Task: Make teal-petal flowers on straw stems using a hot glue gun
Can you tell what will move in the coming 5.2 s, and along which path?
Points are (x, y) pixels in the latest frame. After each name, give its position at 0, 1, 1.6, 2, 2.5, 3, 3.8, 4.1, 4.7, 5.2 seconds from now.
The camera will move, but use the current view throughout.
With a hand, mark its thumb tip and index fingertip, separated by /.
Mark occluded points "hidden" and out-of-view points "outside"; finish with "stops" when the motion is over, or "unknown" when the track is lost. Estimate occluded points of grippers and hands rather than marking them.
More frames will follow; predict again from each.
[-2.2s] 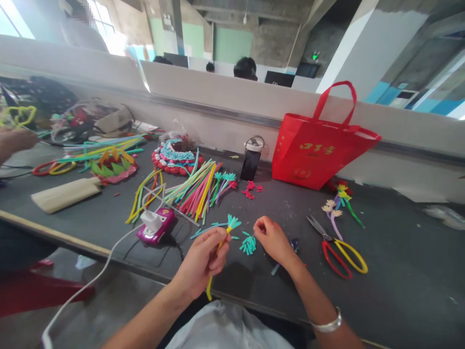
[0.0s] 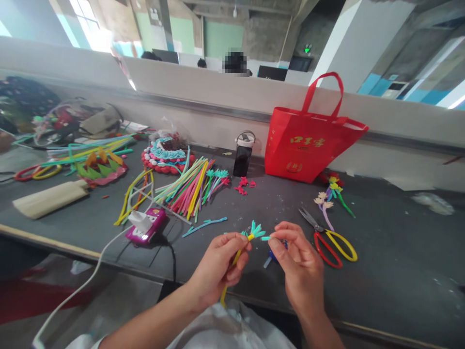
short teal petal piece: (266, 238) (255, 238) (255, 240) (254, 239) (255, 238) (254, 239) hidden hidden hidden hidden
right hand: (273, 242)/(273, 241) (262, 241)/(262, 240) (261, 240)/(261, 241) (261, 240)/(262, 242) (260, 243)/(261, 243) (262, 242)/(262, 242) (260, 242)/(261, 243) (260, 240)/(262, 243) (267, 244)/(270, 237) (261, 245)/(261, 242)

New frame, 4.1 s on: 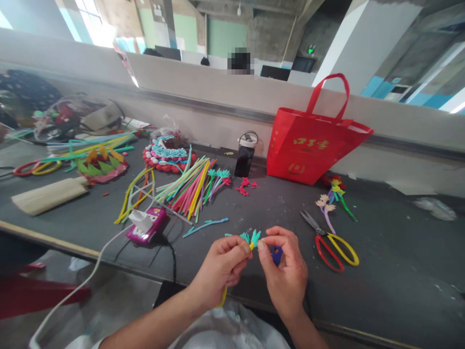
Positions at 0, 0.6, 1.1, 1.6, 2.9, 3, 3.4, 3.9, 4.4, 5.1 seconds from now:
teal-petal flower on yellow stem: (245, 253) (242, 251) (248, 255) (249, 254) (232, 243) (229, 241) (226, 242) (226, 246) (238, 252) (239, 251)
left hand: (251, 247)/(247, 258) (246, 246)/(246, 254) (251, 248)/(250, 257) (252, 247)/(253, 258) (236, 233)/(238, 245) (233, 231)/(234, 242) (228, 232)/(230, 244) (231, 235)/(229, 249) (244, 240)/(239, 256) (244, 239)/(240, 254)
right hand: (263, 243)/(265, 246) (271, 247)/(274, 241) (265, 249)/(265, 246) (267, 248)/(267, 242) (263, 240)/(260, 238) (256, 238)/(253, 239) (235, 232)/(232, 236) (254, 242)/(250, 244) (268, 245)/(263, 238) (264, 248)/(259, 244)

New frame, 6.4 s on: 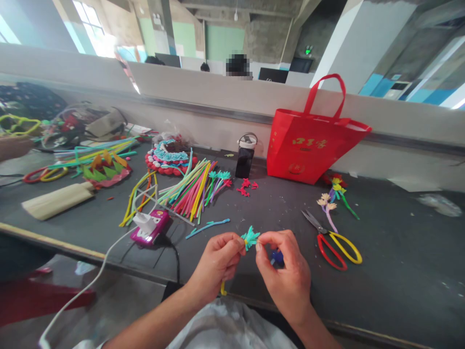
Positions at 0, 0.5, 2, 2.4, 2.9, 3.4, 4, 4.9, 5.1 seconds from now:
teal-petal flower on yellow stem: (240, 250) (242, 249) (268, 251) (272, 251) (265, 248) (259, 245) (258, 247) (266, 256) (265, 255)
left hand: (244, 241)/(241, 254) (245, 241)/(242, 255) (272, 239)/(272, 253) (276, 241)/(273, 256) (268, 238)/(267, 253) (262, 236)/(263, 250) (260, 237)/(262, 250) (270, 247)/(270, 260) (269, 247)/(269, 260)
right hand: (262, 245)/(260, 243) (264, 244)/(262, 241) (327, 294)/(331, 288) (294, 250)/(288, 247) (290, 243)/(286, 243) (325, 259)/(323, 260) (288, 262)/(287, 260) (285, 254)/(282, 253) (300, 260)/(299, 258)

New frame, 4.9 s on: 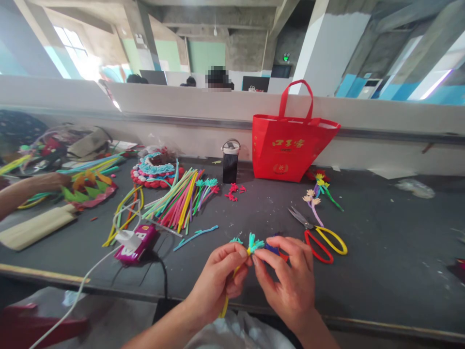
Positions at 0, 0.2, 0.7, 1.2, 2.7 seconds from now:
right hand: (261, 256)/(258, 255) (274, 259)/(271, 258) (266, 265)/(268, 259) (265, 255)/(264, 257) (299, 308)/(294, 328)

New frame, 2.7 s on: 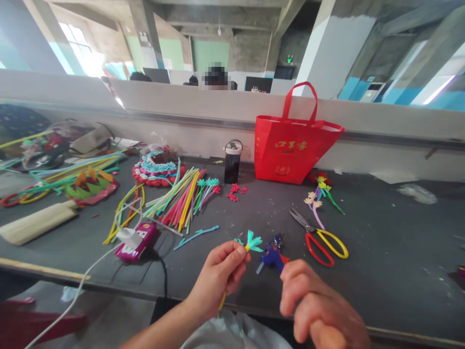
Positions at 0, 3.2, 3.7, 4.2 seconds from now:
teal-petal flower on yellow stem: (242, 256) (233, 251) (233, 250) (225, 249)
left hand: (246, 247)/(248, 261) (236, 240)/(237, 249) (235, 240)/(237, 250) (227, 240)/(229, 248)

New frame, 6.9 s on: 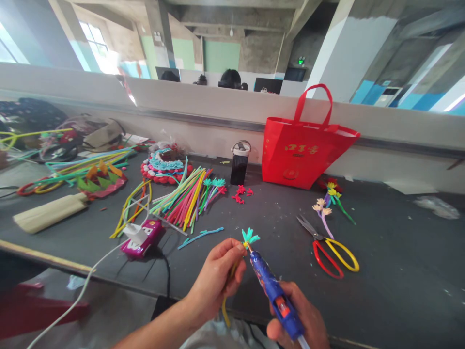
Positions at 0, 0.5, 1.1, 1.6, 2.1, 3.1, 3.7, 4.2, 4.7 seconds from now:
teal-petal flower on yellow stem: (240, 255) (240, 255) (240, 255) (240, 254) (239, 252) (215, 236) (215, 239) (226, 250) (228, 249)
blue hot glue gun: (277, 295) (275, 297) (274, 296) (272, 296) (287, 296) (288, 262) (283, 265) (289, 266) (289, 266)
left hand: (245, 246)/(243, 257) (244, 244)/(243, 256) (244, 245)/(244, 256) (244, 244)/(244, 255) (243, 245)/(244, 253) (218, 229)/(219, 235) (218, 232)/(219, 239) (228, 241)/(229, 250) (232, 241)/(229, 251)
right hand: (271, 335)/(269, 299) (267, 332)/(268, 297) (268, 328)/(270, 301) (263, 329)/(267, 301) (282, 324)/(274, 311) (285, 267)/(292, 261) (282, 271)/(290, 261) (247, 248)/(243, 248) (252, 250)/(251, 253)

